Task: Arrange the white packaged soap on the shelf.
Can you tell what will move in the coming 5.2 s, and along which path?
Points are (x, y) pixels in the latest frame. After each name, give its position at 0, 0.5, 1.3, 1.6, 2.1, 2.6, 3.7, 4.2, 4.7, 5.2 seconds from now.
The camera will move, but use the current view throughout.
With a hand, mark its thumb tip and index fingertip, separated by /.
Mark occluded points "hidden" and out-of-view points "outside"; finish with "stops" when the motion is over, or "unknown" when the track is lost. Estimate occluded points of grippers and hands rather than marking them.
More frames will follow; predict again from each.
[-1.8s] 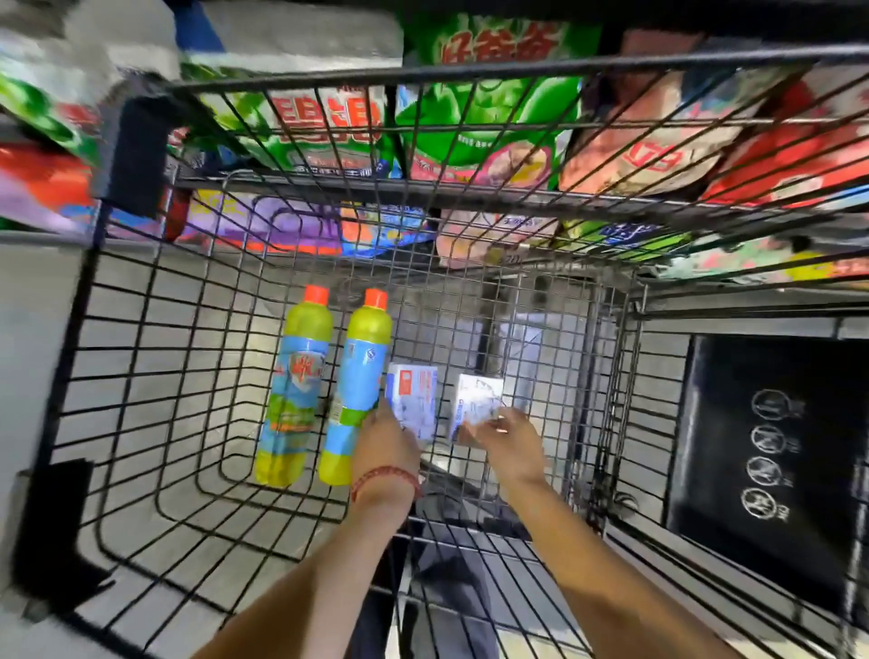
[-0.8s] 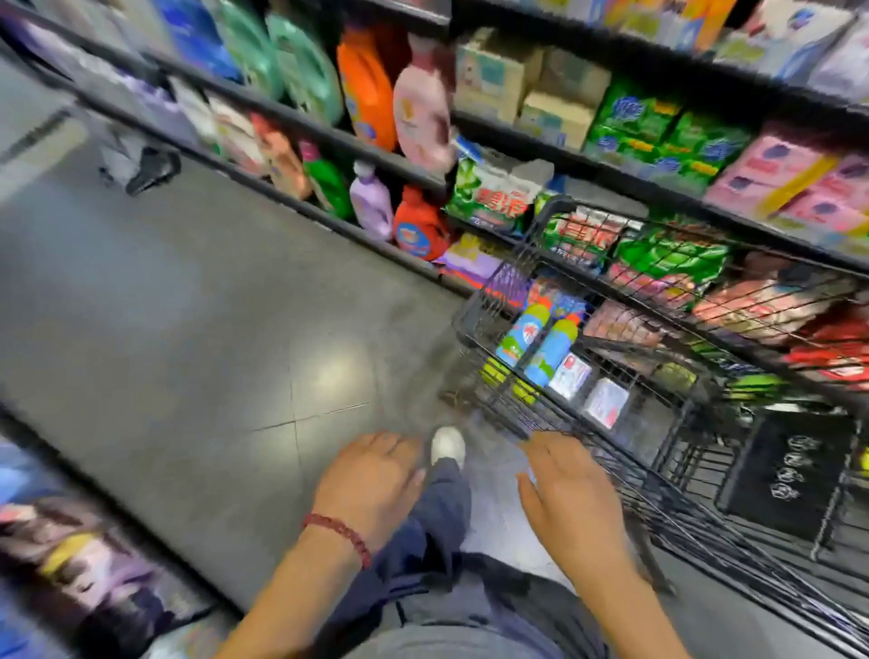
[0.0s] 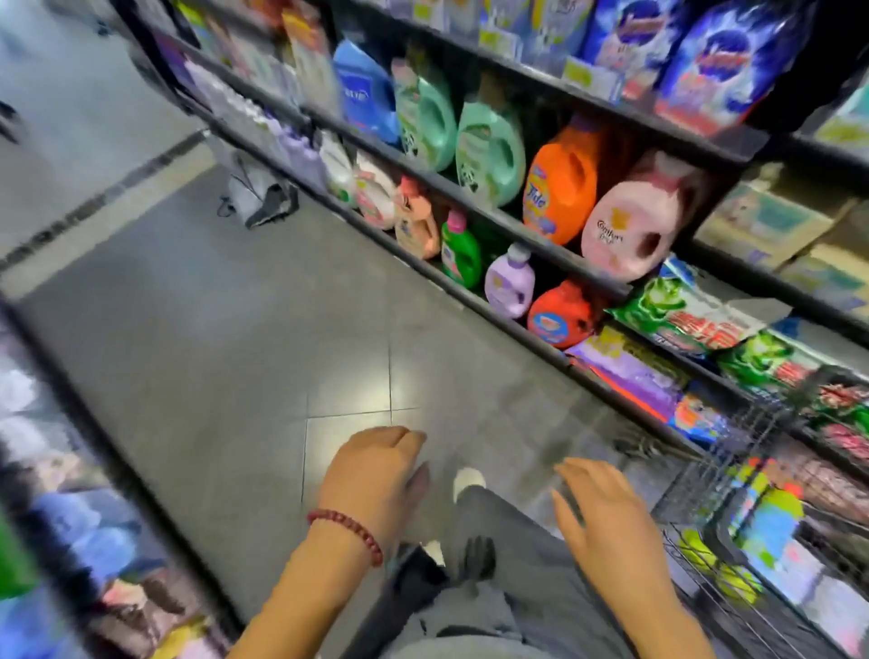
left hand: (416, 492)/(414, 458) (440, 205)/(446, 170) outside outside outside outside outside outside outside outside
right hand: (561, 512)/(565, 483) (548, 167)/(558, 140) outside outside outside outside outside outside outside outside

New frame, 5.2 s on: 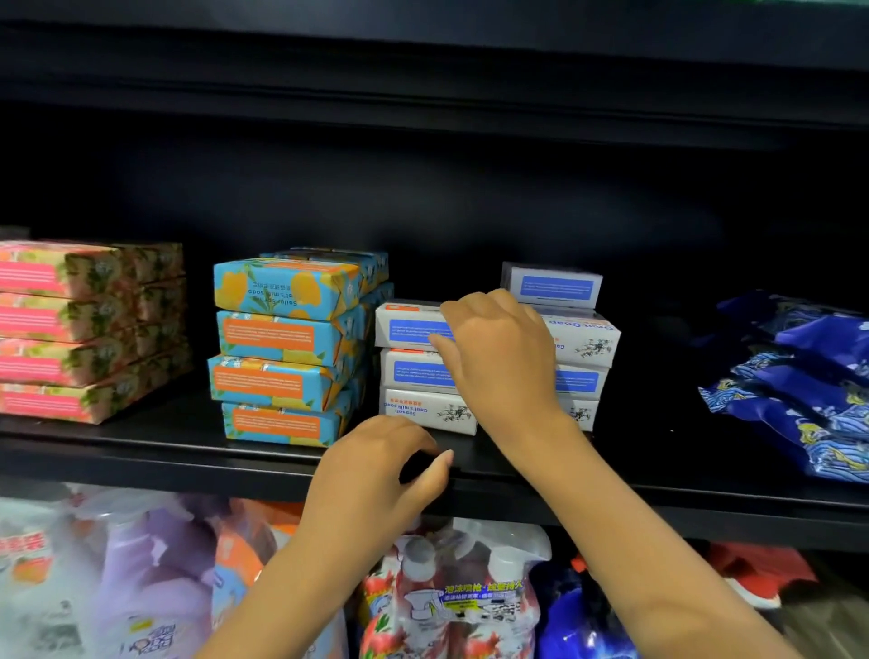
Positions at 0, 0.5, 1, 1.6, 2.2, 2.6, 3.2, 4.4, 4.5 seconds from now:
white Goat Soap box: (580, 337) (550, 342) (577, 399) (613, 428) (600, 428) (571, 444) (520, 323) (435, 291) (435, 291)
white Goat Soap box: (580, 380) (580, 380) (580, 380) (580, 380) (580, 380) (580, 380) (580, 380) (545, 382) (552, 384)
left hand: (454, 455)/(440, 458) (502, 449)/(470, 467) (554, 396)/(560, 407) (590, 460)/(560, 360) (583, 473)/(570, 367) (567, 495)/(546, 415) (472, 437)/(446, 405) (455, 449)/(439, 460) (464, 444)/(447, 459)
right hand: (430, 322)/(442, 302) (559, 381)/(575, 330) (577, 419)/(601, 372) (615, 419)/(646, 382) (586, 454)/(602, 364) (585, 456)/(608, 417) (503, 366)/(545, 291) (563, 406)/(569, 368) (566, 401)/(579, 367)

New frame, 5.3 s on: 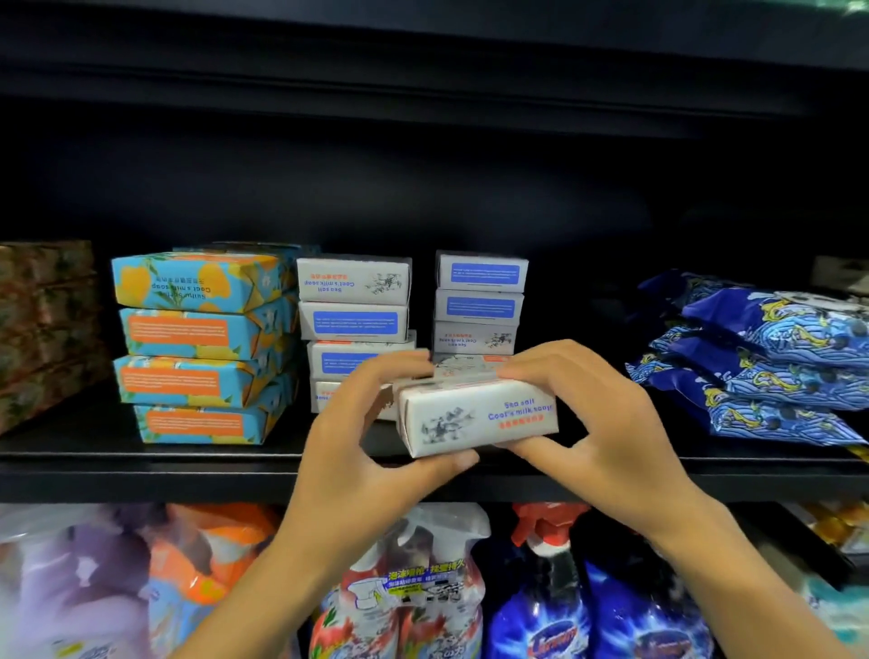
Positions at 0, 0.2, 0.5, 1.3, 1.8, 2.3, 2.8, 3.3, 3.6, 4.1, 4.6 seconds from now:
white Goat Soap box: (475, 413) (488, 398) (488, 406) (388, 432) (324, 421) (334, 409) (328, 416) stops
white Goat Soap box: (468, 364) (468, 364) (468, 364) (468, 364) (468, 364) (468, 364) (493, 405) (509, 401) (521, 414) (529, 390) (491, 415)
left hand: (477, 456)/(439, 364) (449, 417)/(461, 376) (457, 426)/(459, 373) (315, 464)/(307, 445) (277, 459)/(279, 461) (362, 455)/(353, 462) (428, 441)/(415, 455) (471, 397)/(445, 364) (490, 439)/(466, 376) (496, 477)/(457, 324) (466, 442)/(444, 380)
right hand: (492, 420)/(498, 374) (515, 396)/(529, 373) (512, 413)/(522, 365) (413, 459)/(420, 384) (358, 431)/(366, 385) (379, 393)/(389, 356) (491, 402)/(501, 363) (492, 422)/(514, 342) (509, 458)/(537, 300) (500, 443)/(516, 333) (495, 426)/(496, 334)

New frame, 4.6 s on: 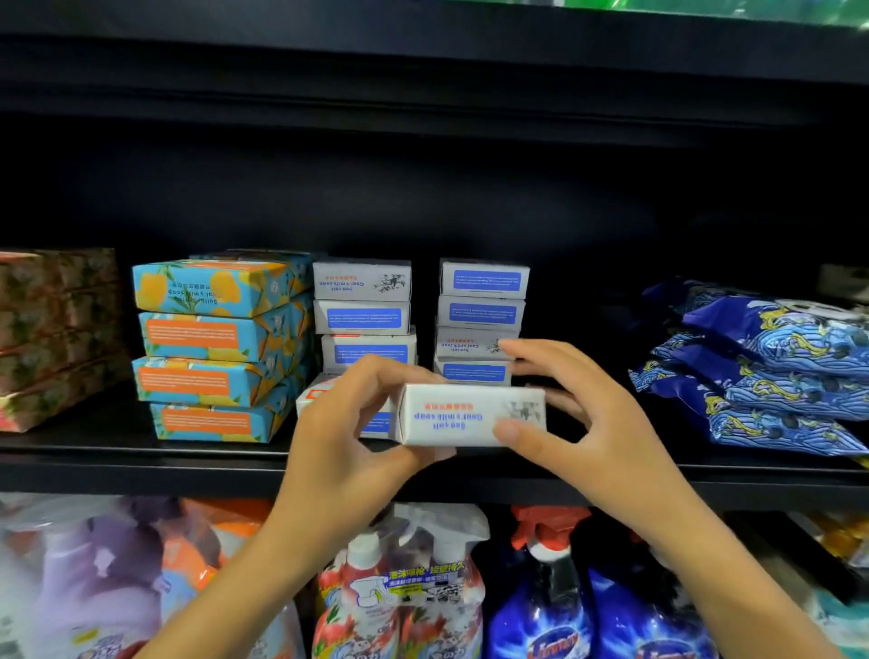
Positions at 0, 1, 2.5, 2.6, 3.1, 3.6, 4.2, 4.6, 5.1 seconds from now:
white Goat Soap box: (471, 414) (349, 367) (343, 374) stops
white Goat Soap box: (485, 279) (485, 279) (458, 381) (469, 403) (449, 442) (453, 450) (400, 328) (355, 332) (355, 332)
left hand: (459, 443)/(438, 383) (365, 450)/(358, 459) (446, 429)/(428, 375) (447, 445)/(441, 385) (441, 468)/(439, 414) (444, 465)/(430, 418) (375, 455)/(363, 443) (377, 458)/(362, 463) (416, 449)/(405, 457)
right hand: (486, 428)/(491, 340) (351, 378)/(377, 342) (484, 418)/(504, 312) (485, 420)/(486, 333) (504, 406)/(488, 393) (451, 481)/(445, 376) (389, 367)/(419, 288) (367, 347)/(386, 298) (495, 349)/(490, 309)

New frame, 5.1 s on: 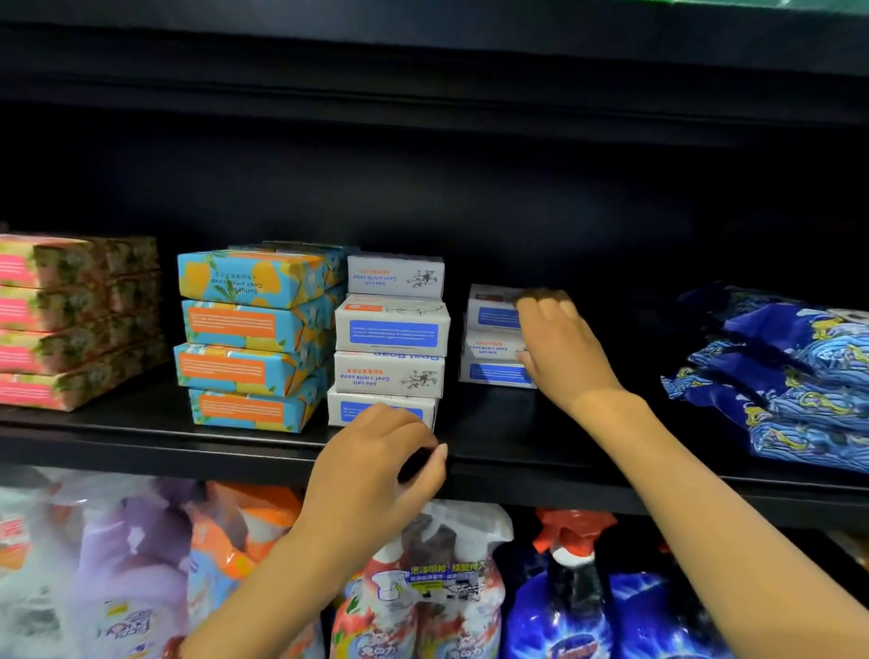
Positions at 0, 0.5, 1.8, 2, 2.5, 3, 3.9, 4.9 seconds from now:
white Goat Soap box: (501, 310) (524, 347) (487, 414) (494, 418) (496, 449) (431, 283) (400, 286) (400, 286)
white Goat Soap box: (492, 345) (492, 345) (492, 345) (492, 345) (492, 345) (492, 345) (496, 336) (513, 403)
left hand: (447, 446)/(434, 454) (457, 397)/(460, 395) (488, 464)/(445, 387) (477, 467)/(451, 396) (472, 470)/(460, 412) (428, 450)/(417, 449) (458, 453)/(448, 462) (505, 422)/(490, 389)
right hand: (524, 349)/(521, 309) (560, 365)/(558, 336) (509, 460)/(534, 373) (519, 420)/(517, 361) (500, 478)/(491, 400) (419, 296)/(460, 245) (509, 370)/(519, 336) (531, 457)/(547, 399)

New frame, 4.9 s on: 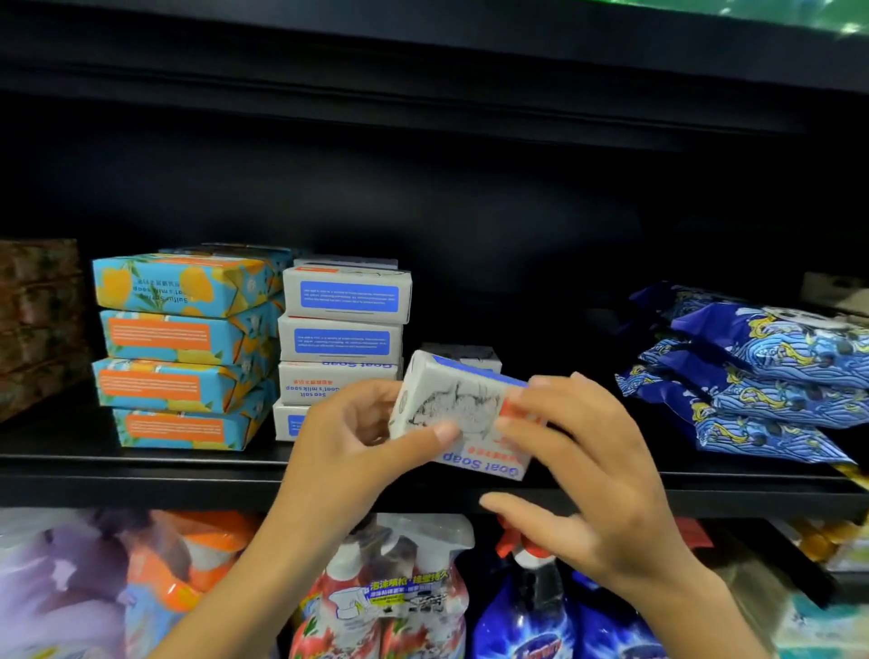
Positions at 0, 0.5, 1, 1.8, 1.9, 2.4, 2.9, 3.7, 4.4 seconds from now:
white Goat Soap box: (462, 414) (479, 440) (443, 447) (328, 455) (324, 459) (319, 439) (317, 431) (326, 427) (326, 427)
white Goat Soap box: (464, 356) (464, 356) (464, 356) (464, 356) (464, 356) (464, 356) (464, 356) (458, 370) (496, 424)
left hand: (455, 433)/(443, 397) (423, 440)/(439, 406) (443, 493)/(408, 424) (273, 498)/(259, 467) (269, 503)/(261, 466) (273, 504)/(258, 468) (272, 504)/(258, 466) (437, 480)/(419, 466) (436, 492)/(419, 470)
right hand: (484, 467)/(499, 406) (516, 427)/(522, 411) (477, 490)/(488, 372) (335, 487)/(360, 412) (333, 489)/(360, 415) (330, 466)/(369, 408) (320, 446)/(356, 380) (460, 395)/(466, 347) (473, 445)/(486, 395)

